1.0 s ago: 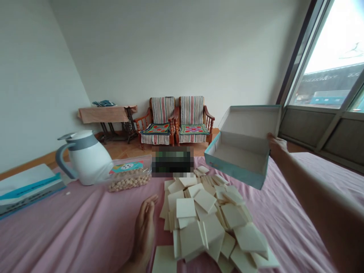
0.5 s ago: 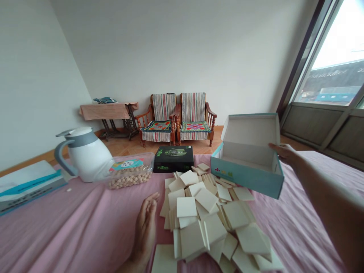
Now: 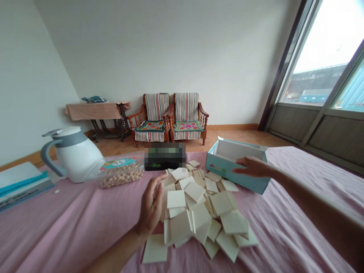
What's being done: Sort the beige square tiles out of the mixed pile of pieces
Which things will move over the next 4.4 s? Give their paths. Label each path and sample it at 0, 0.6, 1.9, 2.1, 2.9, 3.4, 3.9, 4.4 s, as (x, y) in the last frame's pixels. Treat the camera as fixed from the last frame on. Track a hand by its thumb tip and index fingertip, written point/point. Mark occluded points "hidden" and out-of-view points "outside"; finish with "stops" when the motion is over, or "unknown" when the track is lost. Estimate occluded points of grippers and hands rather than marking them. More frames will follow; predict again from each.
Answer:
light blue cardboard box with hinged lid: (238, 165) (254, 161) (215, 153) (212, 153) (212, 156) stops
pile of beige square tiles: (199, 211) (201, 212) (200, 216) (198, 217) (200, 210) (200, 212) (189, 213) (186, 220)
left hand: (164, 184)/(167, 177) (207, 166)/(205, 163) (200, 181)/(206, 180) (201, 180)/(206, 180) (177, 257)/(178, 204) (174, 257)/(169, 209) (150, 221)/(152, 203) (131, 210)/(136, 200)
right hand: (238, 166)/(239, 167) (236, 160)/(235, 159) (203, 163)/(201, 165) (200, 163)/(198, 165) (198, 191)/(199, 174) (170, 216)/(174, 186) (191, 216)/(192, 189) (129, 244)/(145, 202)

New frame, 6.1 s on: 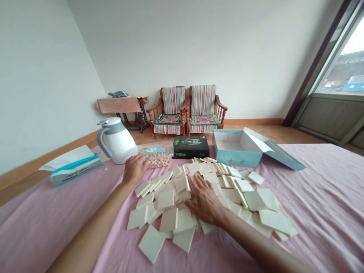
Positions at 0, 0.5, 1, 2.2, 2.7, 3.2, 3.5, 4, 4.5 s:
pile of beige square tiles: (205, 203) (201, 205) (198, 209) stops
clear plastic container: (155, 159) (156, 161) (157, 168) (155, 169) (156, 168) (180, 173) (190, 178) stops
clear plastic lid with colorful label: (152, 150) (154, 151) (154, 158) (150, 159) (153, 157) (176, 160) (189, 165) stops
heap of small wooden beads: (156, 162) (159, 163) (159, 170) (157, 172) (157, 172) (183, 178) (195, 184) (191, 185) (191, 186)
left hand: (148, 162)/(149, 157) (151, 161)/(152, 161) (150, 168)/(149, 169) (150, 171)/(150, 172) (153, 167)/(151, 169) (175, 172)/(172, 175) (189, 181)/(186, 182) (198, 189)/(203, 186) (202, 186)/(206, 184)
right hand: (185, 200)/(188, 177) (172, 207)/(174, 181) (172, 168)/(169, 159) (163, 169)/(167, 169) (167, 167)/(167, 166) (193, 172)/(196, 175) (209, 184)/(210, 190) (212, 181)/(213, 188) (215, 181)/(216, 186)

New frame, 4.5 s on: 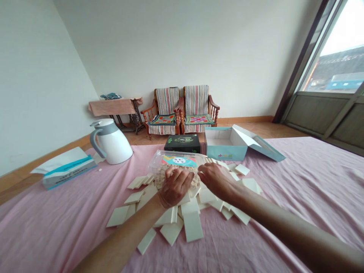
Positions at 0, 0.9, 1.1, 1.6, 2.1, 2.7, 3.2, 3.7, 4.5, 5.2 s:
pile of beige square tiles: (188, 201) (188, 201) (188, 201) (188, 201) (188, 201) (188, 201) (187, 200) (183, 207) stops
clear plastic container: (178, 174) (181, 173) (179, 175) (179, 175) (179, 175) (184, 166) (214, 159) (210, 158) (189, 164) (189, 158)
clear plastic lid with colorful label: (179, 161) (199, 130) (188, 128) (92, 158) (66, 195) (72, 193) stops
heap of small wooden beads: (181, 179) (182, 173) (177, 177) (177, 177) (177, 177) (183, 167) (213, 160) (209, 160) (187, 169) (185, 174)
left hand: (190, 178)/(194, 176) (186, 180)/(189, 174) (167, 155)/(156, 140) (91, 171)/(90, 176) (98, 174)/(97, 177) (160, 158)/(166, 162) (189, 182)/(186, 182) (183, 198)/(185, 190) (170, 159)/(172, 157) (172, 162)/(169, 154)
right hand: (202, 173)/(203, 178) (219, 138)/(218, 141) (213, 135)/(212, 142) (214, 153)/(213, 156) (204, 163)/(209, 169) (202, 162)/(202, 163) (232, 158)/(231, 156) (227, 161)/(228, 148) (207, 166)/(209, 153) (212, 164)/(211, 152)

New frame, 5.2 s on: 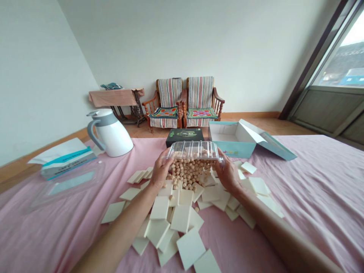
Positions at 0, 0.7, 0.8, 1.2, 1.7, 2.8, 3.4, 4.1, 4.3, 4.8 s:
clear plastic container: (192, 154) (194, 154) (193, 153) (193, 153) (196, 153) hidden (184, 148) (121, 155) (118, 157) (103, 155)
heap of small wooden beads: (189, 171) (192, 180) stops
left hand: (174, 157)/(171, 148) (211, 218)/(215, 192) outside (235, 263)/(232, 261) (215, 213)/(215, 215) (218, 209)/(218, 198) (162, 157)/(160, 153) (112, 164)/(116, 165) (112, 162)/(116, 164) (107, 167)/(114, 163)

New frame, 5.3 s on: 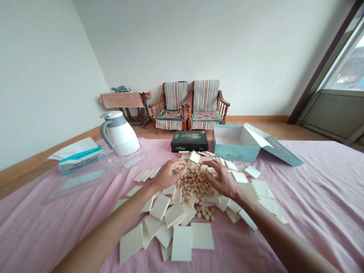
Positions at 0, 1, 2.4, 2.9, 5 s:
pile of beige square tiles: (189, 205) (190, 203) (193, 194) (194, 195) (190, 204)
left hand: (185, 171)/(184, 163) (172, 179)/(173, 177) (180, 156)/(183, 152) (186, 154)/(184, 155) (173, 142)/(174, 143)
right hand: (204, 173)/(201, 164) (232, 178)/(229, 179) (212, 177)/(207, 176) (213, 177)/(210, 181) (201, 142)/(201, 147)

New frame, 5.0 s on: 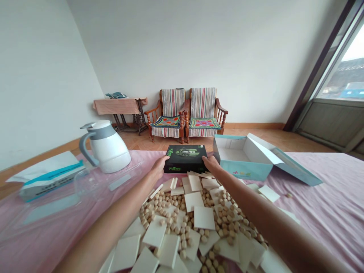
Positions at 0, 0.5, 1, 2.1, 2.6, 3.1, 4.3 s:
black box with green print: (186, 159) (183, 162) (184, 154) (197, 215) (197, 215) (196, 213) (195, 209)
left hand: (170, 155)/(171, 157) (167, 158)/(169, 161) (164, 151)/(166, 152) (158, 193)/(169, 188) (157, 192)/(163, 185) (156, 193)/(159, 185) unknown

